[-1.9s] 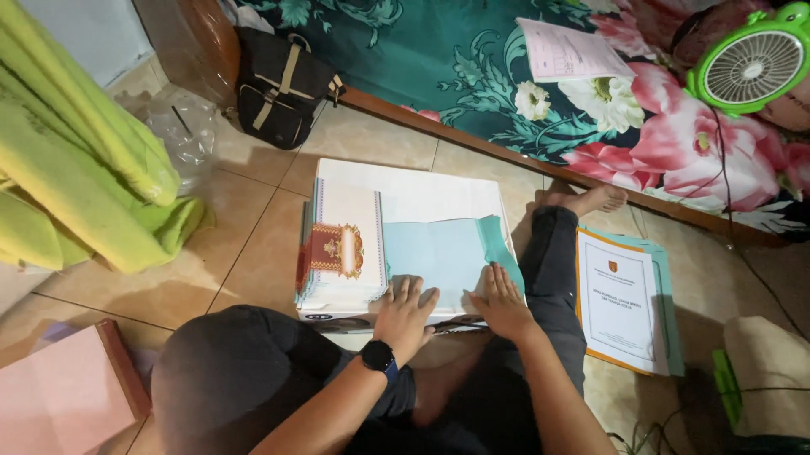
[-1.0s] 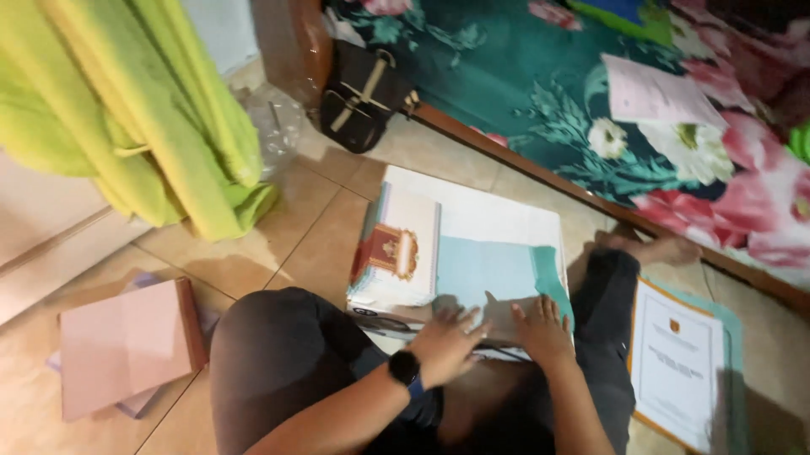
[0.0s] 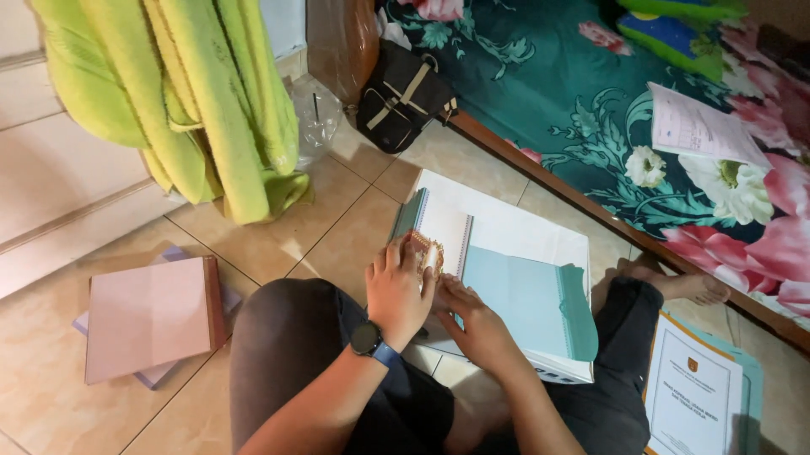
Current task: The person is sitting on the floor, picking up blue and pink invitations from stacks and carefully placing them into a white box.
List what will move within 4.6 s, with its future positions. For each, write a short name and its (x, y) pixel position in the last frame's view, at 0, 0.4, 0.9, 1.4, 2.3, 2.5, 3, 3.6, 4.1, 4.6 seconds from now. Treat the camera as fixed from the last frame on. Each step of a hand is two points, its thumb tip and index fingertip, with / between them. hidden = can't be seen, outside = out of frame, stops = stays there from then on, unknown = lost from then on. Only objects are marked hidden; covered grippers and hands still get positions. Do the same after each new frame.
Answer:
blue invitation with maroon ornament: (439, 244) (441, 241) (480, 250) (528, 288) (532, 291) stops
left hand: (429, 272)/(410, 244) (470, 294)/(462, 282) (491, 325)/(493, 307) (502, 334)/(503, 319) (494, 343)/(487, 307) (494, 344)/(491, 307) (490, 353)/(495, 316) (503, 347)/(496, 306) (493, 333)/(488, 307) (493, 333)/(485, 305)
right hand: (442, 319)/(437, 290) (475, 272)/(461, 289) (507, 290)/(500, 260) (556, 319)/(575, 312) (580, 330)/(588, 332) (581, 331)/(602, 316) (531, 309)/(559, 304) (534, 294)/(560, 287) (498, 287)/(503, 264) (490, 279)/(500, 255)

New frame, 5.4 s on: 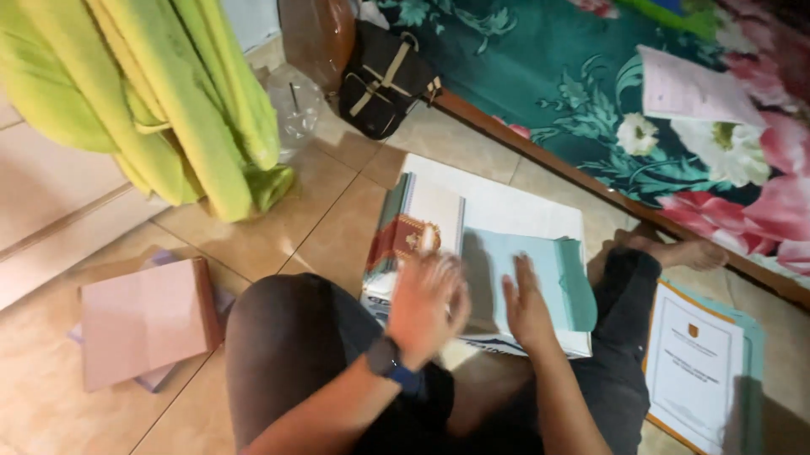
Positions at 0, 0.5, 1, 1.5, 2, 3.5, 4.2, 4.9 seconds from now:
blue invitation with maroon ornament: (424, 234) (432, 237) (504, 249) (512, 272) (517, 273) (534, 273) stops
blue invitation with maroon ornament: hidden hidden (411, 241) (411, 241) (411, 241) (411, 241) (428, 233) (458, 237)
left hand: (464, 284)/(463, 268) (427, 260)/(425, 232) (494, 322)/(503, 295) (506, 339)/(497, 303) (505, 343)/(491, 303) (496, 340)/(487, 300) (449, 257)/(440, 228) (482, 304)/(479, 270)
right hand: (506, 279)/(517, 258) (441, 276)/(438, 262) (535, 281)/(545, 263) (541, 287)/(545, 275) (564, 294)/(574, 282) (512, 263)/(534, 241) (477, 274)/(481, 254) (494, 252)/(502, 248)

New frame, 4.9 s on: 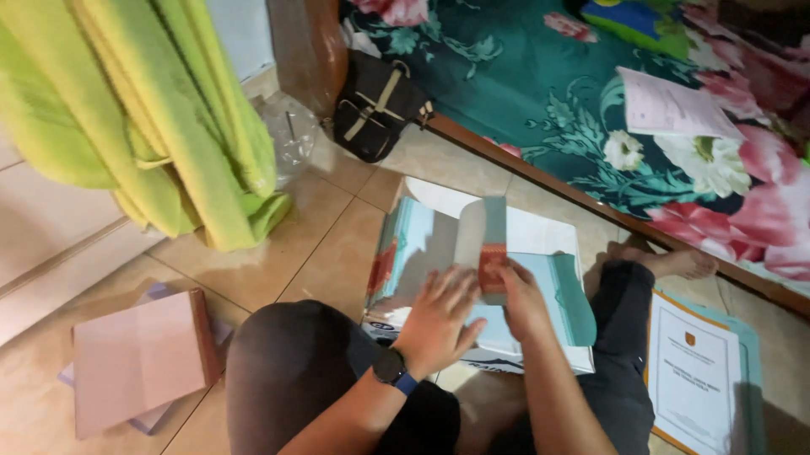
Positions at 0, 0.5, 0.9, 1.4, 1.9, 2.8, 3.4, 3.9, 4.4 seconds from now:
blue invitation with maroon ornament: (458, 250) (512, 279) (512, 282) (514, 282) (523, 284) stops
blue invitation with maroon ornament: hidden (415, 252) (415, 252) (415, 252) (415, 252) (415, 252) (415, 252) (410, 244) (453, 253)
left hand: (486, 319)/(481, 284) (487, 338)/(490, 315) (483, 326)/(484, 309) (484, 325)/(485, 303) (483, 327)/(483, 304) (478, 327)/(481, 303) (499, 339)/(509, 323) (396, 259)/(384, 240) (475, 335)/(481, 286)
right hand: (495, 264)/(501, 259) (557, 296)/(560, 274) (528, 295)/(549, 290) (558, 303)/(556, 296) (504, 278)/(522, 256) (507, 274)/(527, 251) (518, 306)/(523, 292) (424, 278)/(436, 252) (471, 254)/(491, 249)

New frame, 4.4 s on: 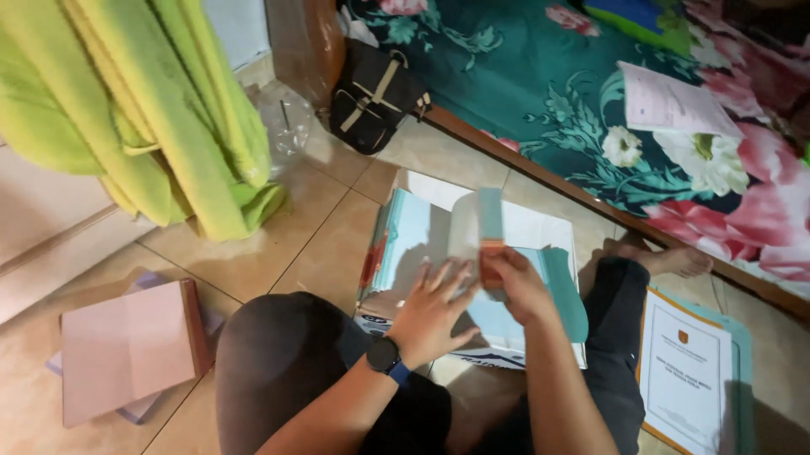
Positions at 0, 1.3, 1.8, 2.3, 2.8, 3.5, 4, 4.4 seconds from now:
stack of unfolded blue invitations: (551, 291) (551, 291) (551, 291) (538, 279) (544, 279) (575, 283) (565, 281) (557, 282)
blue invitation with maroon ornament: (453, 246) (497, 279) (497, 279) (504, 281) (513, 282) (558, 286) (549, 282) (548, 283)
left hand: (475, 329)/(481, 280) (490, 336)/(489, 306) (489, 336)/(486, 305) (510, 308)/(485, 285) (488, 306)/(483, 290) (483, 284)/(467, 262) (483, 276)/(478, 268) (479, 277)/(465, 265)
right hand: (472, 247)/(492, 242) (543, 297)/(541, 276) (518, 284)/(536, 263) (570, 306)/(577, 301) (584, 314)/(589, 305) (622, 311)/(627, 308) (599, 308)/(609, 286) (597, 308)/(607, 294)

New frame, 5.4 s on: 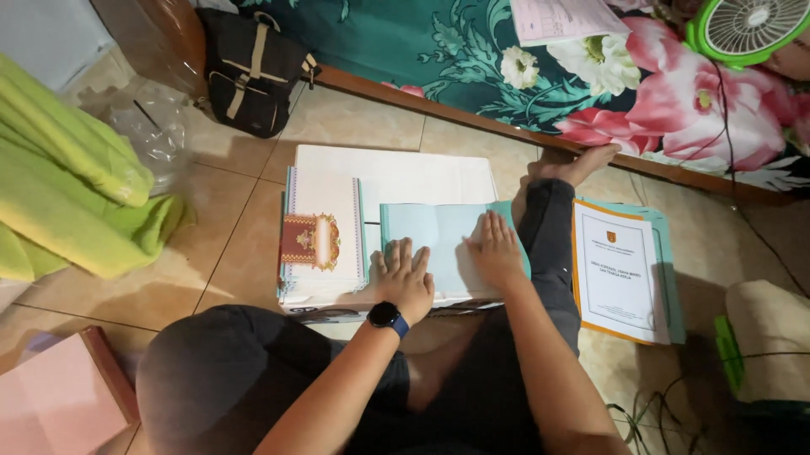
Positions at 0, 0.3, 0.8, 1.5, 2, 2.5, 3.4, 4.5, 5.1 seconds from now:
blue invitation with maroon ornament: (321, 235) (321, 235) (321, 235) (295, 220) (440, 247) (438, 247) (439, 254) stops
blue invitation with maroon ornament: hidden hidden hidden hidden (314, 233) (314, 233) (314, 233) (314, 233) (333, 221)
left hand: (428, 274)/(426, 245) (430, 270)/(426, 244) (366, 241)/(348, 223) (346, 234)/(338, 234) (427, 289)/(430, 272) (412, 290)/(406, 267) (415, 287)/(406, 267) (293, 233)/(269, 219) (365, 276)/(358, 254)
right hand: (465, 238)/(488, 212) (468, 249)/(486, 223) (457, 263)/(473, 235) (370, 247)/(360, 247) (480, 256)/(488, 244) (479, 254)/(493, 247) (463, 240)/(481, 214) (404, 262)/(406, 230) (388, 222)/(365, 220)

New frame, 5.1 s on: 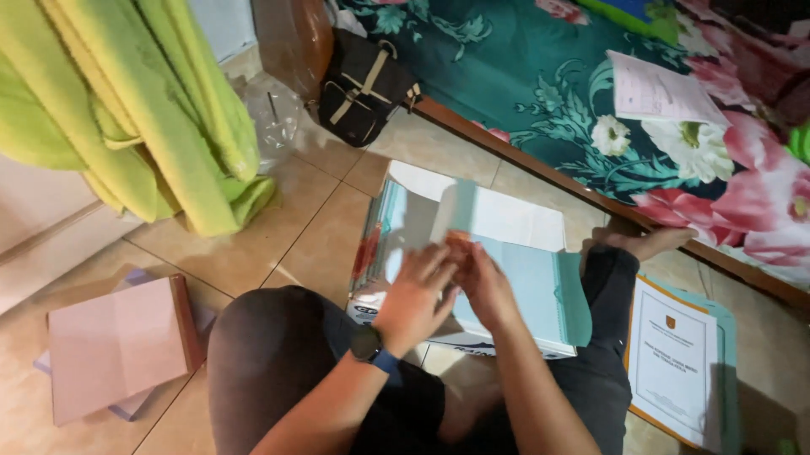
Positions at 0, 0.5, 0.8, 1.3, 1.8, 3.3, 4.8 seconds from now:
blue invitation with maroon ornament: (437, 234) (517, 277) (518, 278) (518, 278) (523, 276) (523, 276) hidden
blue invitation with maroon ornament: hidden (403, 245) (403, 245) (403, 245) (403, 245) (416, 236) (499, 274)
left hand: (457, 288)/(455, 267) (486, 316)/(496, 299) (482, 313)/(485, 297) (481, 308)/(484, 289) (479, 311)/(482, 289) (423, 248)/(402, 232) (489, 313)/(488, 288)
right hand: (479, 245)/(452, 240) (552, 297)/(560, 282) (544, 298)/(560, 278) (584, 307)/(587, 298) (504, 283)/(520, 260) (433, 286)/(435, 255) (540, 284)/(554, 284)

